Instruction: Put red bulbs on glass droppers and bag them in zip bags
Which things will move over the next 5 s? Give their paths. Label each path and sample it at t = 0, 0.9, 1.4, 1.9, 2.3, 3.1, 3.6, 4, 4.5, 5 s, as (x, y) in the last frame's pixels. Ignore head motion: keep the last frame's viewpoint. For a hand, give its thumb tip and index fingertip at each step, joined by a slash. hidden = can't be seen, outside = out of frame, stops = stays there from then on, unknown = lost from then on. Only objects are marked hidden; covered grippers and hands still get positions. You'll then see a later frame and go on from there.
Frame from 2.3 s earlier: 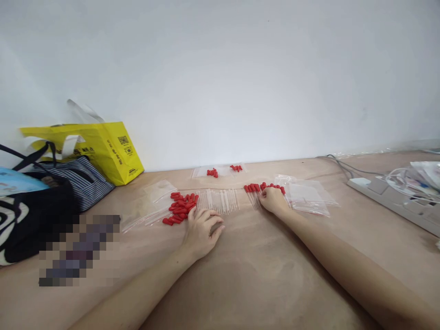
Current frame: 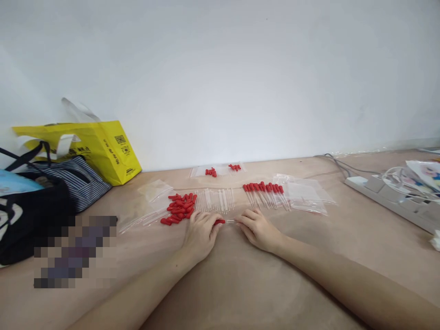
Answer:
red rubber bulb: (219, 222) (223, 227) (224, 226) (223, 230) (224, 228) (240, 187) (236, 188) stops
glass dropper tube: (232, 221) (232, 226) (232, 225) (234, 228) (234, 227) (244, 198) hidden hidden hidden (242, 199)
red rubber bulb: hidden hidden hidden hidden hidden hidden hidden (181, 205) (197, 200) (224, 228)
glass dropper tube: hidden hidden hidden hidden hidden hidden hidden (232, 199) (241, 200) (241, 212)
left hand: (220, 223)/(223, 224) (224, 226)/(226, 228) (225, 227)/(227, 227) (226, 228)/(227, 231) (228, 228)/(229, 226) (219, 225)/(221, 221) (211, 217)/(212, 216) (189, 203)/(185, 206) (197, 202)/(195, 205) (224, 230)/(229, 227)
right hand: (240, 224)/(235, 225) (241, 226)/(232, 228) (237, 226)/(230, 227) (237, 227)/(235, 231) (234, 227)/(233, 230) (244, 194)/(244, 194) (234, 196)/(235, 194) (231, 196)/(234, 195) (241, 199)/(241, 200) (252, 219)/(240, 215)

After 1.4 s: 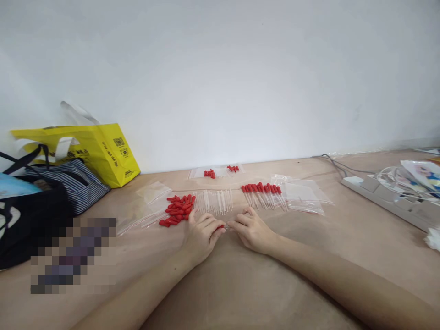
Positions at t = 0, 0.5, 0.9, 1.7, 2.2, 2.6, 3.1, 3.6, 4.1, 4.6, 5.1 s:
red rubber bulb: (221, 227) (220, 231) (221, 228) (238, 188) (234, 189) stops
glass dropper tube: (230, 226) (232, 230) (232, 228) (243, 199) hidden hidden hidden (240, 201) stops
red rubber bulb: hidden hidden hidden hidden hidden (180, 207) (195, 202) (223, 230) (222, 223) (221, 225) (223, 229)
glass dropper tube: hidden hidden hidden hidden hidden (231, 200) (239, 202) (240, 213) (234, 220) (231, 225) (233, 228)
left hand: (223, 229)/(225, 229) (224, 230)/(225, 233) (226, 230)/(228, 228) (217, 227)/(219, 223) (209, 218)/(210, 218) (188, 205)/(184, 208) (195, 204)/(194, 207) (222, 232)/(227, 229) (223, 227)/(226, 225) (223, 226)/(225, 228) (226, 229)/(227, 231)
right hand: (235, 228)/(229, 229) (235, 229)/(233, 232) (232, 229)/(231, 231) (242, 196)/(243, 195) (233, 197)/(234, 196) (230, 198)/(233, 197) (240, 200)/(239, 202) (250, 220)/(238, 217) (243, 225)/(235, 223) (240, 228)/(229, 226) (242, 228)/(235, 232)

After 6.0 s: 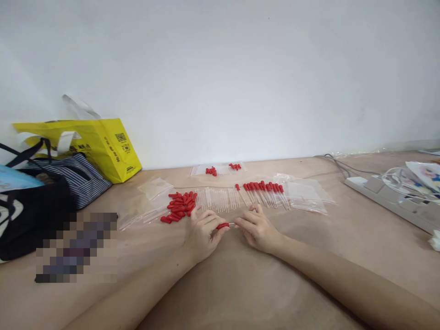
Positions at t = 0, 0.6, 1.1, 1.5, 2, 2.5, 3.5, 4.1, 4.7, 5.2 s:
red rubber bulb: (223, 225) (230, 205) (261, 184) hidden hidden hidden hidden hidden hidden hidden
glass dropper tube: (234, 225) (242, 210) (265, 195) hidden hidden hidden hidden hidden hidden hidden
red rubber bulb: hidden hidden hidden hidden (190, 191) (206, 201) (220, 221) (221, 219) (221, 225) (223, 223)
glass dropper tube: hidden hidden hidden hidden hidden (237, 199) (236, 217) (232, 221) stops
left hand: (228, 226)/(227, 229) (221, 220)/(221, 211) (220, 223)/(221, 222) (200, 203)/(199, 206) (199, 195)/(193, 197) (213, 201)/(212, 199) (221, 222)/(224, 223) (223, 222)/(226, 223) (227, 226)/(227, 228) (224, 226)/(226, 223)
right hand: (239, 225)/(235, 227) (245, 216)/(242, 217) (261, 193)/(260, 193) (249, 193)/(249, 194) (238, 196)/(239, 193) (238, 194)/(239, 195) (243, 219)/(238, 219) (239, 224)/(233, 224) (242, 224)/(233, 228) (239, 223)/(236, 223)

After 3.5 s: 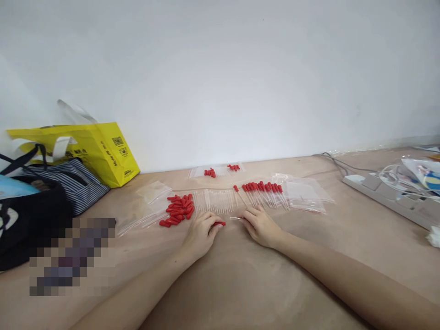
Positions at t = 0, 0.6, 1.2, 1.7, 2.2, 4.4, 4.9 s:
glass dropper tube: (236, 218) (232, 222) (233, 225) (235, 224) (234, 227) hidden hidden
red rubber bulb: hidden hidden hidden hidden hidden (190, 195) (222, 225)
glass dropper tube: hidden hidden hidden hidden hidden (234, 198) (242, 207)
left hand: (221, 224)/(224, 225) (223, 224)/(226, 225) (227, 228)/(227, 230) (224, 228)/(226, 225) (226, 227)/(226, 229) (197, 195)/(197, 198) (218, 226)/(220, 225)
right hand: (243, 220)/(238, 220) (239, 225)/(233, 226) (242, 226)/(233, 230) (238, 224)/(236, 224) (236, 227)/(233, 228) (236, 196)/(237, 196) (258, 217)/(247, 215)

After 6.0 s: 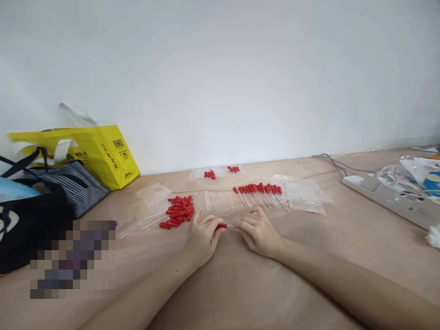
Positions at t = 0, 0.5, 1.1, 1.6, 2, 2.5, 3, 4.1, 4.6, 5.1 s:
red rubber bulb: hidden hidden hidden hidden hidden hidden hidden (177, 202) (184, 211) (217, 220)
left hand: (222, 228)/(226, 227) (224, 231)/(227, 233) (227, 233)/(227, 236) (225, 228)/(227, 228) (226, 229)/(228, 231) (227, 231)/(228, 233) (221, 224)/(225, 217) (185, 202)/(184, 203) (192, 210)/(187, 213) (213, 221)/(211, 222)
right hand: (239, 228)/(235, 229) (241, 229)/(234, 232) (237, 231)/(230, 235) (241, 225)/(238, 227) (242, 227)/(238, 230) (240, 228)/(238, 232) (238, 221)/(239, 224) (239, 196)/(242, 198) (235, 201)/(236, 197) (230, 201)/(231, 198)

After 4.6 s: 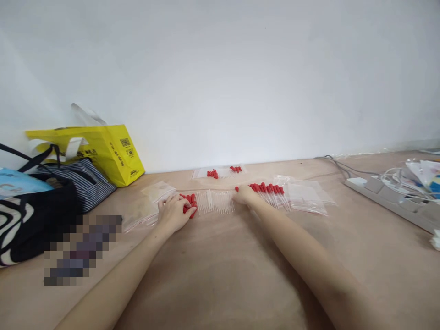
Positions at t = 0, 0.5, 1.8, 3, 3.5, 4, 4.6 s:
red rubber bulb: (187, 208) (219, 218) (223, 222) (229, 227) (224, 226) (226, 229) (225, 230)
glass dropper tube: hidden (232, 202) (235, 219) (238, 227) (237, 225) (237, 228) (237, 229)
left hand: (195, 207)/(190, 210) (215, 219)/(214, 220) (221, 224)/(226, 223) (228, 228)/(232, 228) (228, 227)/(228, 226) (229, 229)/(230, 231) (230, 230)/(229, 232)
right hand: (237, 200)/(238, 197) (232, 200)/(233, 197) (253, 224)/(237, 220) (242, 227)/(236, 231) (241, 225)/(238, 226) (241, 228)/(240, 231) (240, 228)/(238, 231)

